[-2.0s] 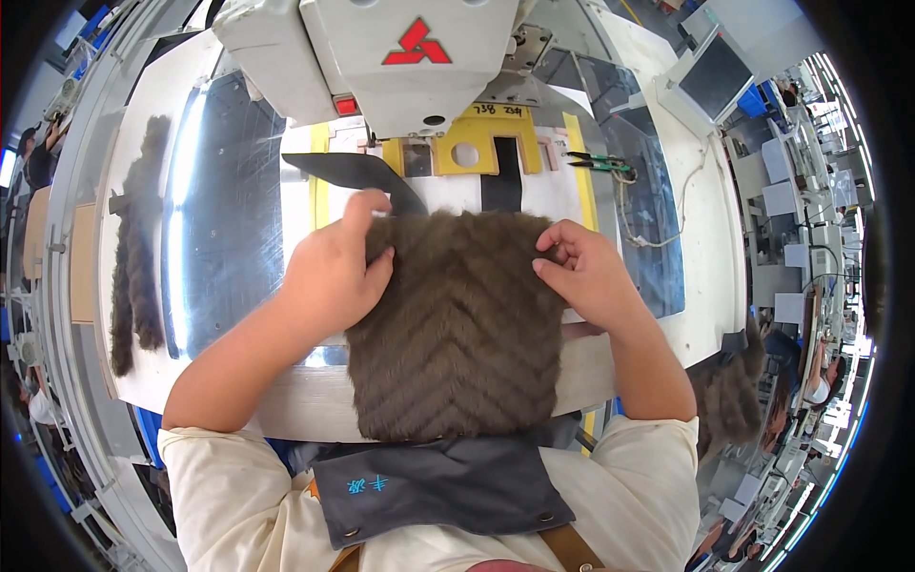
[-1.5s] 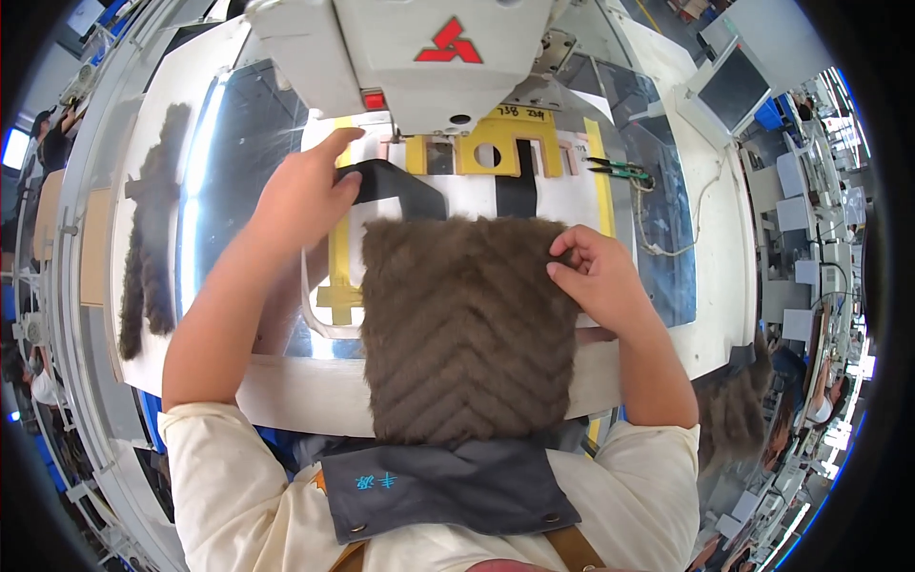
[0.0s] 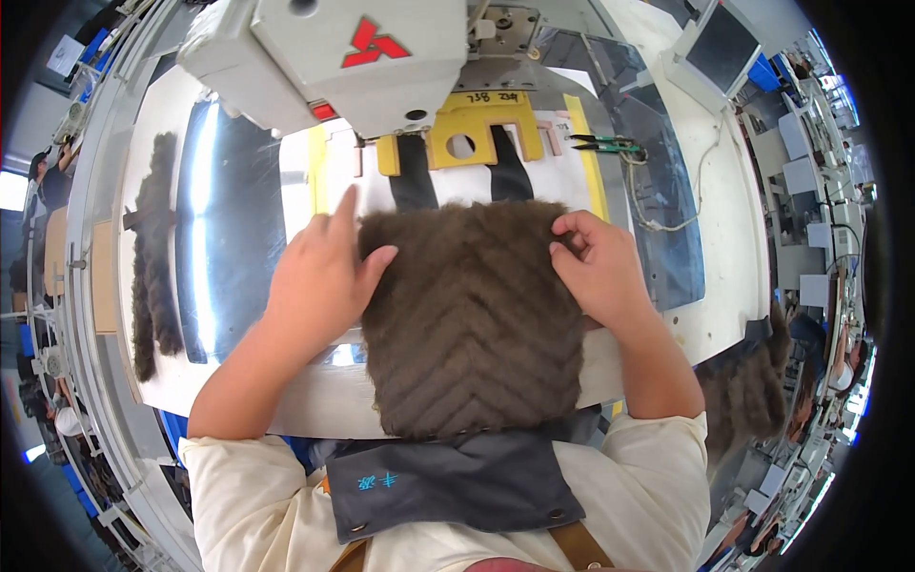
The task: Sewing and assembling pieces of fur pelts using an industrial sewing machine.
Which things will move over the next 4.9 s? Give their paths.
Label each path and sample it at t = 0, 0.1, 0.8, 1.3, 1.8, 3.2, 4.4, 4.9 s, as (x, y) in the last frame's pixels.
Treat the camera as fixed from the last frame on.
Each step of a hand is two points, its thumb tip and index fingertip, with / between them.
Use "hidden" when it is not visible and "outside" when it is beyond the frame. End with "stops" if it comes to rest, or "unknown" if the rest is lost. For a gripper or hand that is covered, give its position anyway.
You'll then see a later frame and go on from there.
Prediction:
square brown fur panel: (472, 317) (469, 317) (474, 319) (470, 279) (470, 285) (464, 279) (478, 249) (475, 255)
left hand: (381, 253)/(353, 200) (376, 271)/(346, 216) (383, 273)/(352, 212) (371, 210)/(374, 185) (379, 236)/(385, 203) (371, 223)/(374, 189) (351, 197)/(362, 171) (354, 196)/(359, 178)
right hand: (557, 247)/(559, 231) (554, 245)/(556, 227) (551, 249)/(549, 225) (549, 199)/(543, 178) (521, 215)/(509, 182) (552, 211)/(556, 190) (552, 179)/(549, 161) (552, 176)/(548, 144)

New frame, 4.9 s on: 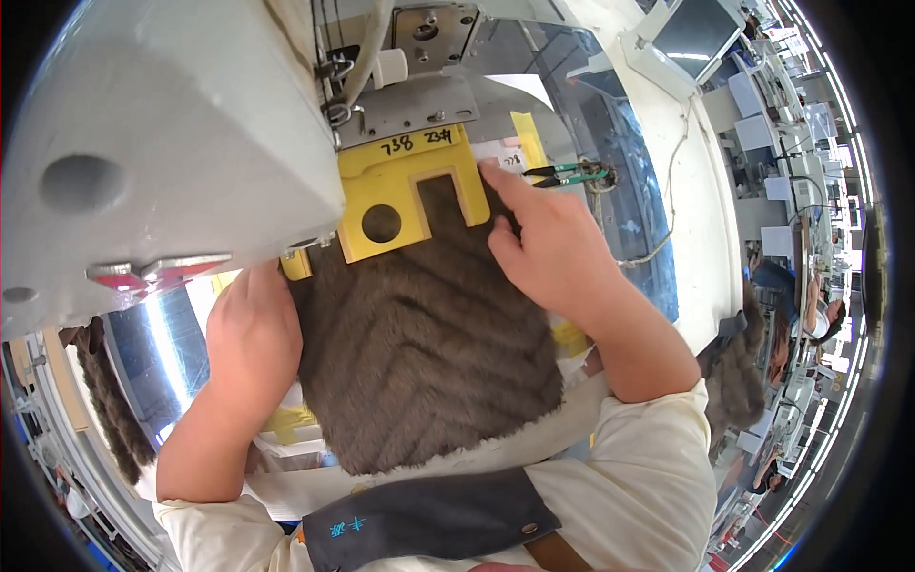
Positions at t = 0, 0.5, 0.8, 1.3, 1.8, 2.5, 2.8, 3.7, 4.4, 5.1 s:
square brown fur panel: (425, 340) (423, 340) (421, 341) (423, 335) (417, 327) (421, 328) (423, 321) (422, 306) (420, 309) (419, 381)
long brown fur strip: (103, 415) (103, 415) (103, 415) (103, 415) (103, 415) (103, 415) (103, 415) (57, 415) hidden (382, 358)
left hand: (273, 286)/(274, 261) (274, 286)/(274, 264) (284, 283)/(279, 263) (275, 281)/(278, 275) (262, 262)/(259, 229) (277, 273)/(273, 247) (299, 264)/(289, 228) (53, 421)/(53, 413) unknown
right hand: (506, 226)/(498, 180) (504, 229)/(493, 186) (512, 227)/(497, 179) (506, 224)/(498, 194) (488, 224)/(480, 200) (495, 212)/(475, 181) (521, 200)/(499, 162) (509, 192)/(494, 157) (507, 196)/(496, 162) (502, 303)/(490, 288)

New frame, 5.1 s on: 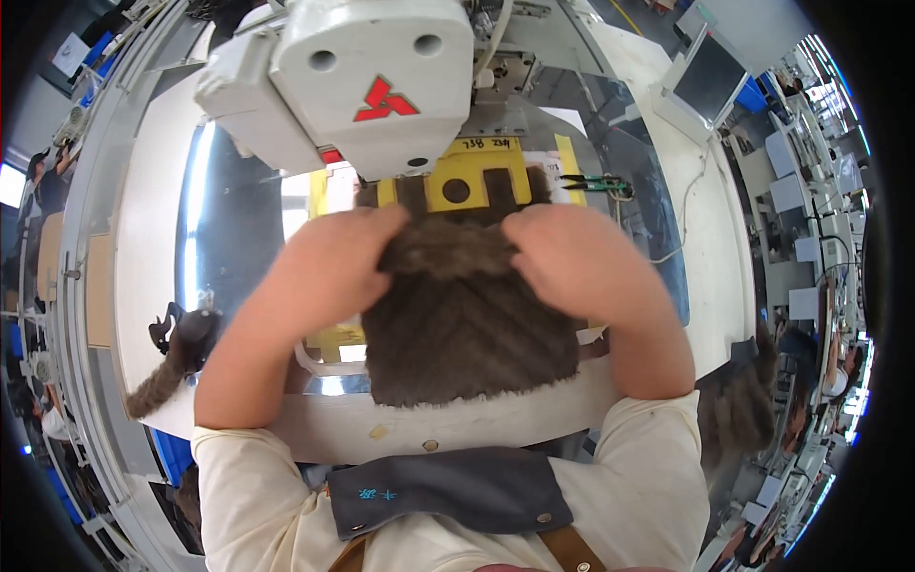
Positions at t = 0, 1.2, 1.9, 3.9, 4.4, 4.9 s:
long brown fur strip: (450, 249) (448, 268) (467, 286) (482, 243) (470, 255) (461, 249)
left hand: (379, 273)/(393, 225) (436, 289)/(439, 252) (462, 278)/(455, 268) (396, 229)/(407, 212) stops
right hand: (536, 260)/(528, 247) (435, 292)/(438, 274) (460, 256)/(461, 241) (435, 174)/(442, 164) (449, 228)/(434, 203) (444, 222)/(445, 212)

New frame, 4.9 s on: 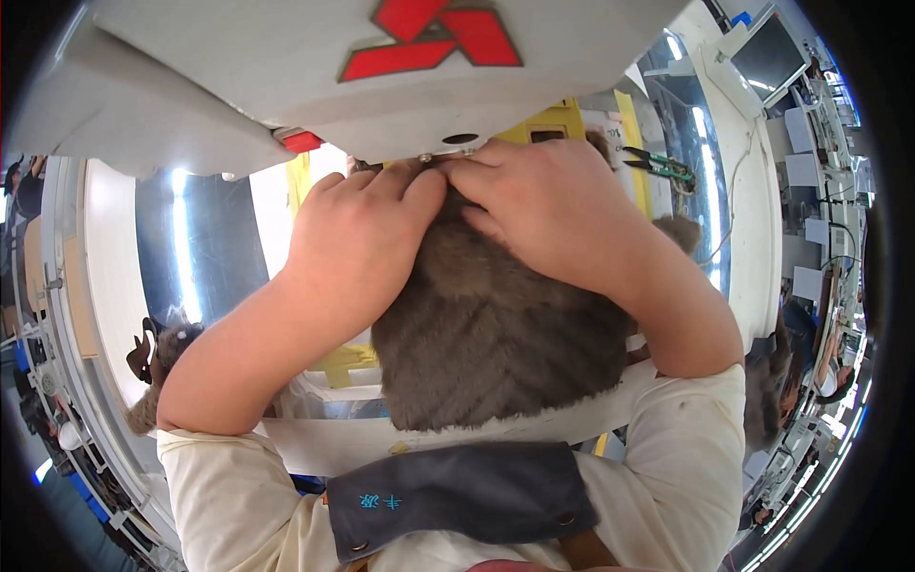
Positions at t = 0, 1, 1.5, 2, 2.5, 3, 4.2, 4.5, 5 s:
long brown fur strip: (522, 283) (539, 279) (542, 275) (548, 254) (540, 236) (529, 247) (488, 286) (460, 288) (426, 254)
left hand: (405, 214)/(417, 189) (415, 284)/(451, 206) (417, 285)/(452, 202) (431, 257)/(445, 176) (429, 246)/(430, 167) (389, 239)/(390, 156) (370, 262)/(399, 166) (370, 280)/(402, 183) (383, 275)/(404, 180)
right hand: (476, 206)/(476, 190) (494, 195)/(467, 177) (499, 180)/(463, 166) (506, 150)/(478, 141) (492, 123)/(477, 104) (508, 184)/(459, 171) (488, 223)/(456, 212) (486, 244)/(476, 238) (454, 295)/(469, 244)

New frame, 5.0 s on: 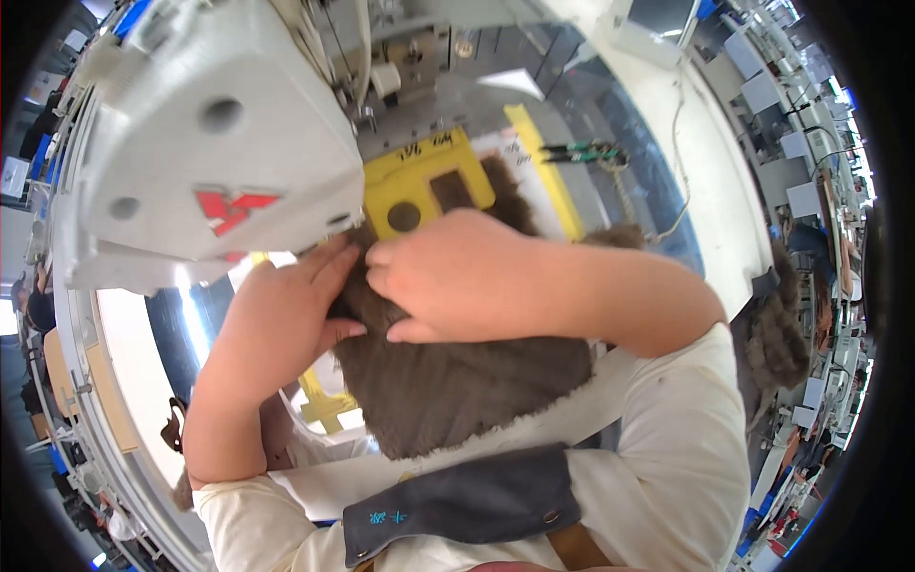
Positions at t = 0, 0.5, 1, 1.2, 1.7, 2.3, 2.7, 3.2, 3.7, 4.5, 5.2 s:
long brown fur strip: (380, 303) (492, 296) (446, 403) (442, 398) (418, 439) (406, 446) (353, 403) (351, 401) (338, 401) (366, 396) (414, 399)
left hand: (352, 329)/(346, 247) (371, 327)/(357, 242) (450, 454)/(448, 365) (432, 435)/(409, 382) (417, 479)/(407, 411) (447, 506)/(438, 432) (466, 413)/(459, 384) (455, 399)/(447, 365) (417, 397)/(440, 370) (436, 451)/(435, 443) (439, 441)/(409, 400)
right hand: (412, 332)/(415, 285) (566, 315)/(556, 284) (520, 415)/(517, 380) (516, 424)/(521, 384) (507, 476)/(549, 445) (513, 463)/(534, 429) (489, 412)/(478, 375) (460, 415)/(470, 380) (430, 451)/(431, 433) (507, 521)/(523, 463) (518, 415)/(533, 391)

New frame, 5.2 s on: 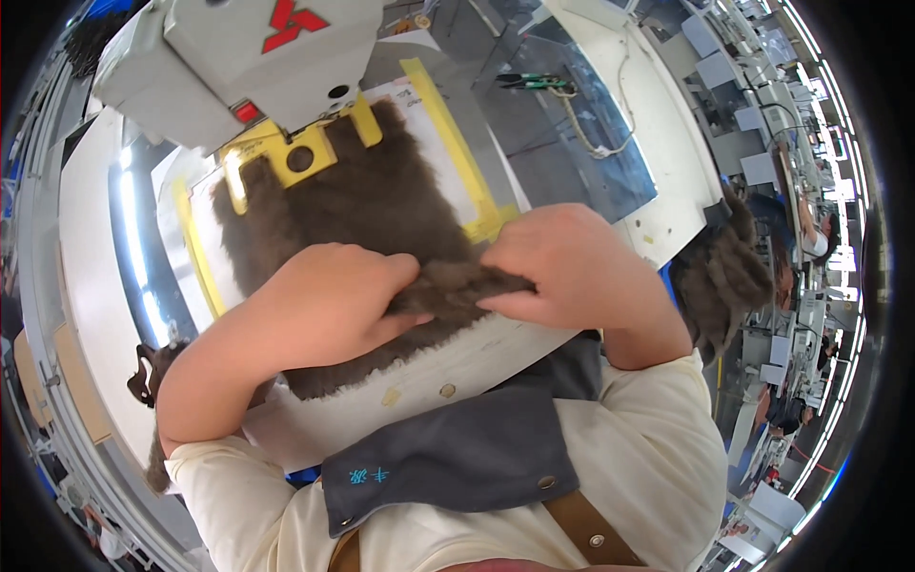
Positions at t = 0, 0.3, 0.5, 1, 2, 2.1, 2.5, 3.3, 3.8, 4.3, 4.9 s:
long brown fur strip: (393, 293) (398, 290) (372, 294) (338, 285) (336, 295) (329, 293) (338, 298) (324, 302) (322, 293) (374, 281) (366, 299)
left hand: (422, 337)/(388, 297) (423, 331)/(395, 287) (445, 331)/(440, 273) (422, 296)/(425, 263) (427, 332)/(418, 302) (426, 334)/(413, 307) (431, 342)/(424, 326) (442, 320)/(417, 307) (427, 288)/(403, 278) (392, 226)/(380, 175) (341, 211)/(345, 178)
right hand: (499, 302)/(510, 277) (510, 279)/(497, 243) (463, 303)/(444, 266) (434, 306)/(434, 251) (485, 299)/(491, 293) (467, 314)/(483, 307) (457, 337)/(472, 322) (483, 285)/(445, 268) (432, 287)/(418, 234) (416, 150)/(419, 136) (357, 141)/(345, 103)

